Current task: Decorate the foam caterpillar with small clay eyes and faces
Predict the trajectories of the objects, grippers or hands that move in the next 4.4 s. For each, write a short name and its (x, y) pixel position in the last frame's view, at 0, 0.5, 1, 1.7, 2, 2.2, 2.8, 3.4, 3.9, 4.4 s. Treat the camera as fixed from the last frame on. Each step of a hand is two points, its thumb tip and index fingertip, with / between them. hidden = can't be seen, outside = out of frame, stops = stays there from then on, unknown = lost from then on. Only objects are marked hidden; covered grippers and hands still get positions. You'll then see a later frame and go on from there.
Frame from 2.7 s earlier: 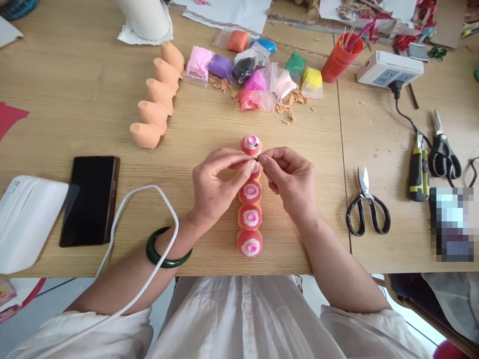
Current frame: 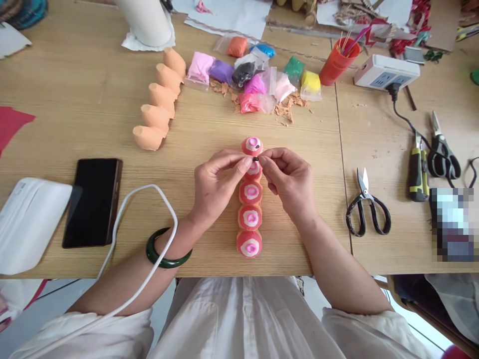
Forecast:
left hand: (253, 160)/(255, 162) (255, 162)/(255, 161) (258, 163)/(256, 151) (255, 163)/(257, 160) (254, 163)/(256, 158) (257, 165)/(253, 166) (260, 168)/(252, 166) (262, 173)/(263, 157) (254, 166)/(251, 170) (259, 170)/(264, 155)
right hand: (256, 152)/(260, 162) (255, 154)/(258, 162) (260, 149)/(267, 164) (261, 147)/(263, 167) (262, 147)/(260, 163) (263, 149)/(260, 162) (259, 154)/(253, 167) (258, 158)/(257, 169) (255, 158)/(261, 176) (260, 159)/(256, 168)

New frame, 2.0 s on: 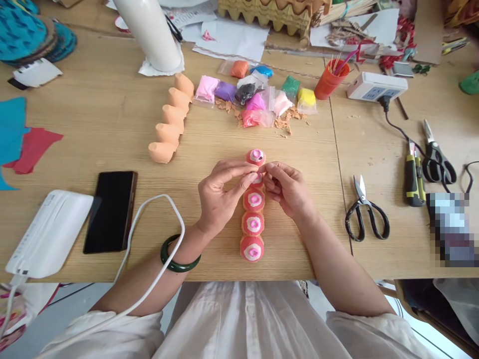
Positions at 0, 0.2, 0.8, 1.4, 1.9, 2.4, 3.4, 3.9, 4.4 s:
left hand: (256, 175)/(258, 171) (258, 176)/(255, 177) (261, 179)/(254, 177) (263, 183)/(264, 169) (256, 177)/(254, 181) (260, 180)/(264, 168) (259, 181)/(263, 164) (254, 177)/(259, 172) (253, 175)/(254, 174)
right hand: (263, 161)/(261, 174) (264, 162)/(261, 173) (260, 168)/(255, 178) (260, 171)/(259, 180) (257, 172)/(263, 186) (261, 172)/(258, 179) (262, 170)/(260, 179) stops

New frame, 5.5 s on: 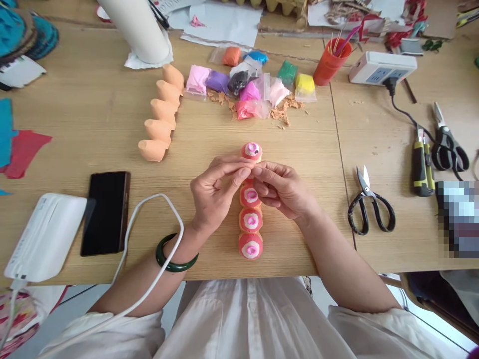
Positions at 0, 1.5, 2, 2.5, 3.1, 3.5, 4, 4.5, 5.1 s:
left hand: (247, 170)/(253, 166) (254, 172)/(251, 168) (248, 165)/(252, 178) (252, 170)/(253, 162) (255, 175)/(261, 168) (248, 169)/(255, 163) (255, 171)/(256, 176) (251, 167)/(253, 170) (251, 168)/(256, 178)
right hand: (250, 168)/(252, 176) (247, 167)/(253, 175) (256, 156)/(262, 169) (259, 156)/(265, 169) (256, 161)/(267, 175) (258, 157)/(265, 173) (253, 160)/(259, 170) (260, 155)/(256, 160) (251, 163)/(254, 169)

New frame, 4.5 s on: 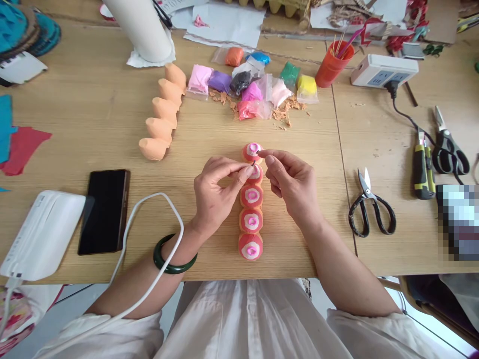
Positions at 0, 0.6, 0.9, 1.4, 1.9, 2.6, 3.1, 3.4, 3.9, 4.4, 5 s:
right hand: (263, 155)/(258, 160) (253, 163)/(255, 169) (258, 167)/(254, 170) (258, 170)/(248, 172) (256, 170)/(247, 169) (254, 165)/(254, 162) (256, 173)/(249, 175) (256, 173)/(254, 176) (252, 171)/(250, 164) (252, 163)/(259, 168) (255, 160)/(260, 167)

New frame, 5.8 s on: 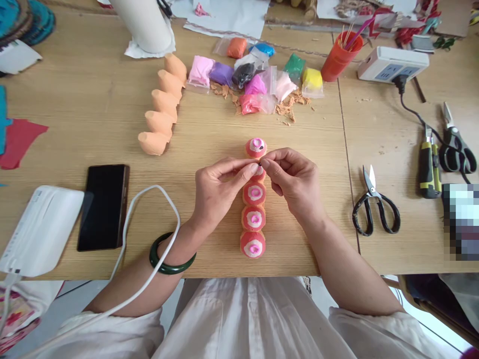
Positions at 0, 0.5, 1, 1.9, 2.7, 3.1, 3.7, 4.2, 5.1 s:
small black clay piece: (259, 162) (258, 162) (257, 162) (257, 161) (249, 152) (254, 149) (255, 150) (253, 150) (258, 155)
left hand: (260, 165)/(261, 162) (260, 164)/(259, 164) (258, 163)/(256, 164) (253, 159)/(259, 159) (249, 153)/(248, 153) (254, 150)/(251, 151) (254, 151)/(251, 152) (252, 150)/(250, 153) (258, 157)/(259, 158)
right hand: (258, 158)/(264, 165) (259, 158)/(263, 165) (255, 159)/(262, 165) (258, 157)/(263, 167) (269, 144)/(266, 157) (268, 144)/(266, 156) (267, 157)/(257, 150) (266, 166)/(252, 150) (261, 161)/(256, 159)

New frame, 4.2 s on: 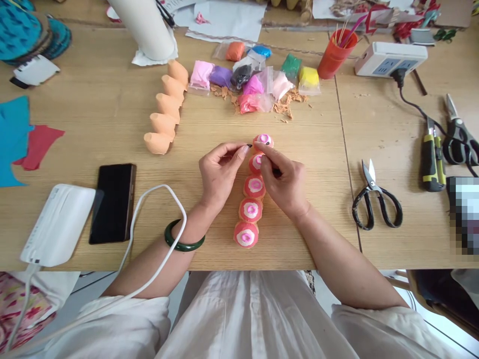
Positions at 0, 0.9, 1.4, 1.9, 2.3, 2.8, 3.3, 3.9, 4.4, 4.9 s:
small black clay piece: (250, 146) (256, 151) (262, 149) (276, 140) (263, 148) (259, 151) (254, 149) stops
left hand: (249, 146)/(248, 149) (255, 152)/(256, 153) (248, 147)/(254, 147) (260, 149)/(266, 132) (249, 145)/(254, 141) (255, 151)/(259, 148) (251, 148)/(252, 151) (250, 149)/(252, 152) (250, 149)/(251, 151) (250, 145)/(248, 147)
right hand: (263, 161)/(250, 146) (258, 156)/(254, 154) (264, 148)/(262, 152) (275, 135)/(275, 143) (262, 143)/(265, 152) (260, 149)/(259, 155) (265, 143)/(259, 148) (269, 143)/(263, 148) (270, 148)/(261, 149) (267, 147)/(260, 149)

